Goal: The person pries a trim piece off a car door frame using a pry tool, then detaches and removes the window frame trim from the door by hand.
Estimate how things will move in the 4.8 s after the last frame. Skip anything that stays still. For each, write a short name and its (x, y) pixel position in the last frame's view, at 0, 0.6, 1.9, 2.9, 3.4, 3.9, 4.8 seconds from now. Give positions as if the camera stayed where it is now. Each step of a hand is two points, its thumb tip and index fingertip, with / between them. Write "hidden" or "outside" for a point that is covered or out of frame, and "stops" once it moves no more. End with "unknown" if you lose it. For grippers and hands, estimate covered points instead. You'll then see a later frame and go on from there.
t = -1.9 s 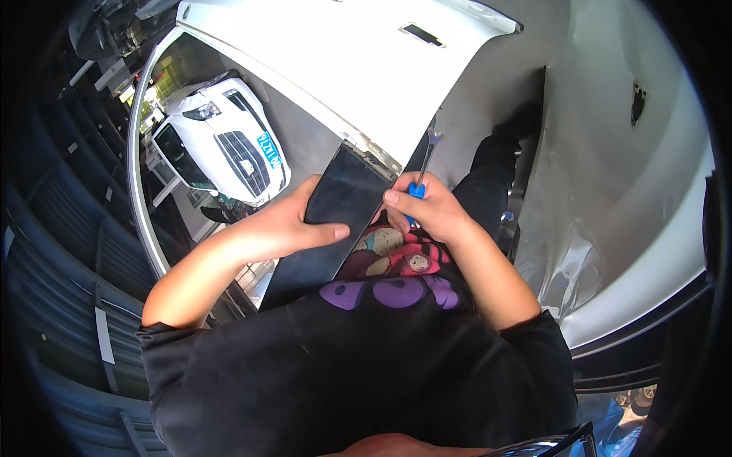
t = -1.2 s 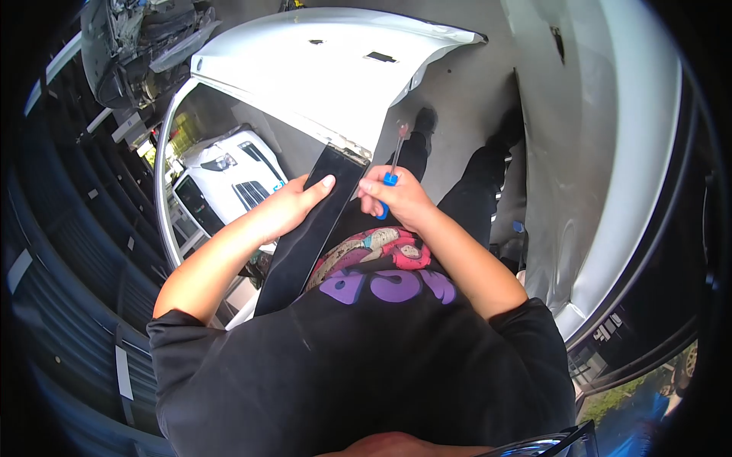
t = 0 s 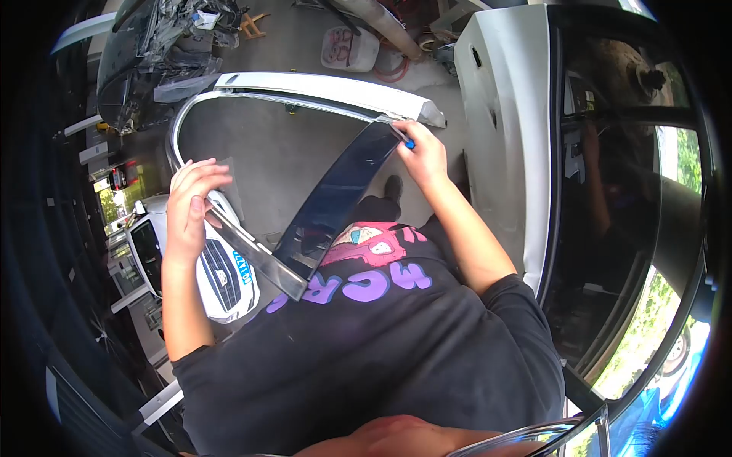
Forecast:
white car door shell without glass: (300, 101) (296, 85) (315, 75) (255, 67) (274, 47) (329, 37) (257, 1)
blue-handled pry tool: (407, 142) (431, 144) (412, 109) (539, 149) (430, 212) (435, 226) (389, 220)
left hand: (203, 198)/(222, 181) (183, 174)/(198, 141) (172, 164)/(194, 166) (183, 109)/(181, 97) outside outside (155, 12)/outside
right hand: (396, 142)/(397, 126) (419, 140)/(409, 124) (452, 109)/(409, 90) (540, 177)/(551, 155) (431, 203)/(436, 194) (427, 215)/(429, 213) (385, 209)/(393, 214)

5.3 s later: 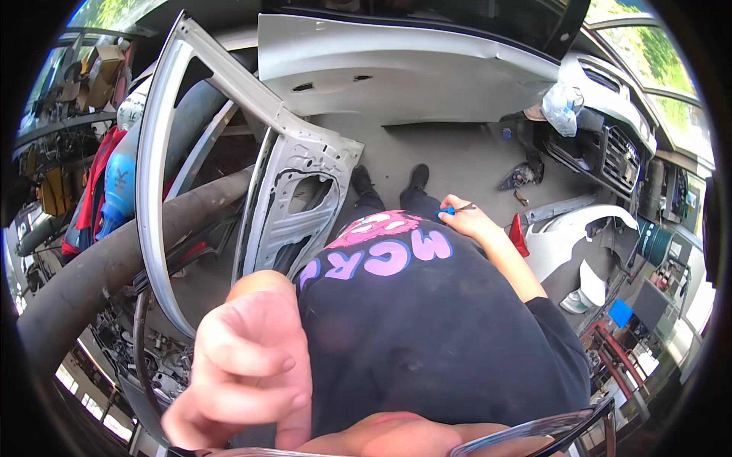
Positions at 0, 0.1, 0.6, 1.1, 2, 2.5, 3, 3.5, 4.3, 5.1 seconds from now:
white car door shell without glass: (269, 189) (269, 189) (300, 199) (290, 200) (280, 177) stops
blue-handled pry tool: (453, 210) (458, 212) (491, 213) (505, 210) (515, 202) (531, 196) (542, 195) (539, 114) stops
white car door with tinted glass: (412, 40) (412, 40) (412, 40) (412, 40) (412, 40) (412, 40) (412, 40) (412, 40) (412, 40) (434, 42)
left hand: outside outside (181, 110)/(138, 121) (170, 111)/(127, 130) (327, 80)/(318, 53) (454, 153)/(449, 137) (507, 114)/(504, 107) (530, 139)/(522, 138) (539, 80)/(528, 78) outside
right hand: (443, 216)/(446, 208) (446, 216)/(449, 207) (483, 216)/(482, 211) (497, 213)/(494, 206) (508, 203)/(506, 204) (525, 190)/(523, 193) (542, 189)/(539, 193) (539, 117)/(541, 116) (549, 72)/(543, 77) outside

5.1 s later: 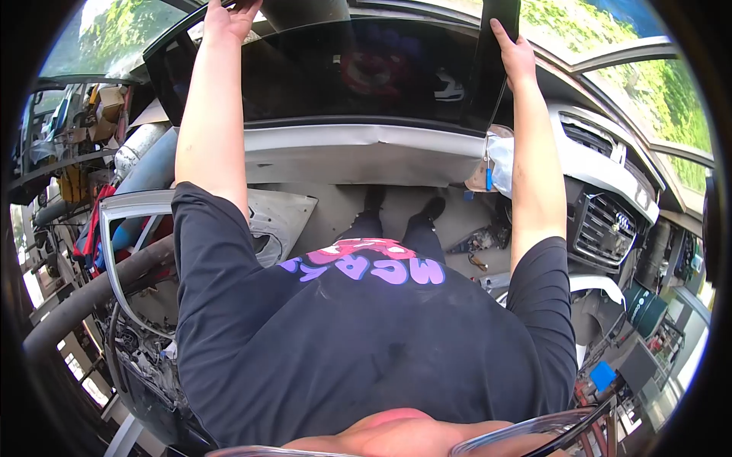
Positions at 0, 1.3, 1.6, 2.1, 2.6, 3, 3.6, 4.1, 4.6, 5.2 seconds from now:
white car door shell without glass: (249, 228) (249, 228) (249, 228) (196, 243) (201, 240) (196, 246) (198, 260) (215, 284) (228, 310) (228, 340)
white car door with tinted glass: (349, 114) (358, 128) (331, 137) (327, 141) (320, 128) (318, 134) (318, 136) (335, 140) (365, 138) (334, 144)
left hand: outside (209, 8)/(219, 18) (162, 97)/(155, 97) (120, 195)/(109, 198) (116, 204)/(110, 209) (117, 204)/(109, 208) (126, 236)/(117, 242) (172, 306)/(162, 315) (224, 365)/(211, 367) (245, 401)/(237, 393)
right hand: (491, 23)/(496, 30) (516, 54)/(511, 60) (516, 61)/(525, 62) (553, 53)/(542, 53) (287, 8)/outside (296, 4)/outside (294, 4)/outside (292, 7)/outside (288, 7)/outside outside

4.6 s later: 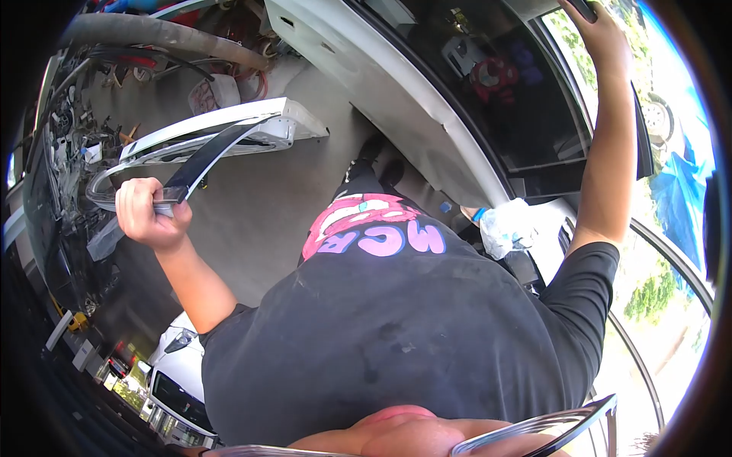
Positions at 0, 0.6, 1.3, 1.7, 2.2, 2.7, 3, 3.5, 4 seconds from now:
white car door shell without glass: (200, 137) (177, 168) (147, 220) (138, 225) (145, 223) (192, 186) (193, 182) (199, 183) (215, 173)
white car door with tinted glass: (457, 103) (428, 85) (379, 139) stops
left hand: (185, 188)/(158, 181) (177, 257)/(165, 238) (190, 305)/(171, 291) (172, 336)/(161, 332) (94, 280)/(88, 273) (125, 297)/(129, 290) (127, 294)/(131, 291) (127, 294)/(131, 289) (119, 280)/(108, 276)
right hand: (566, 4)/(589, 11) outside (128, 241)/(147, 223) (129, 292)/(139, 273) (135, 306)/(154, 292) (253, 199)/(274, 171) (239, 224)/(264, 197) (263, 261)/(277, 261) (283, 256)/(288, 230)

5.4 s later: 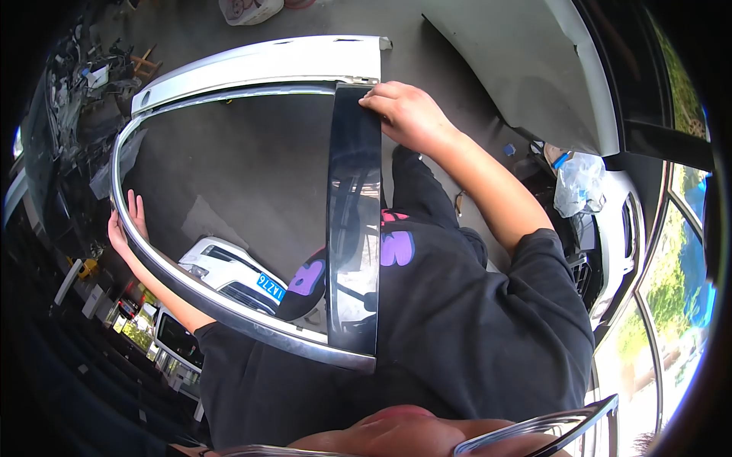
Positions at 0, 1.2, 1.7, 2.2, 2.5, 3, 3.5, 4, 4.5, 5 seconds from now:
white car door shell without glass: (257, 86) (185, 138) (107, 205) (86, 161) (75, 136) (91, 106) (108, 86) (152, 67) (187, 71) (158, 74)
left hand: (114, 212)/(117, 199) (96, 184)/(101, 165) (89, 202)/(84, 180) (85, 177)/(74, 155) (92, 170)/(80, 149) (87, 163)/(90, 155) (99, 155)/(100, 167) (123, 170)/(125, 176) (142, 181)/(144, 187) (131, 171)/(130, 180)
right hand: (384, 114)/(366, 100) (364, 247)/(358, 228) (139, 188)/(141, 175) (76, 127)/(92, 126) (78, 174)/(88, 175) (95, 147)/(79, 149) (107, 272)/(114, 242) (187, 271)/(170, 246) (237, 274)/(219, 256) (210, 265)/(200, 252)

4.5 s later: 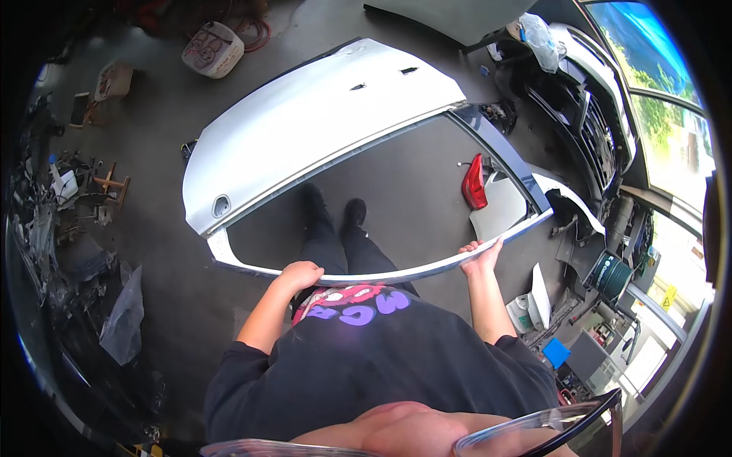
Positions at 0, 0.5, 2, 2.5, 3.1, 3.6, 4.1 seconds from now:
white car door shell without glass: (337, 146) (336, 150) outside outside outside hidden (68, 67)
left hand: (321, 271)/(316, 278) (315, 264)/(307, 278) (116, 39)/(126, 52) (102, 96)/(108, 90) outside/(146, 21) unknown

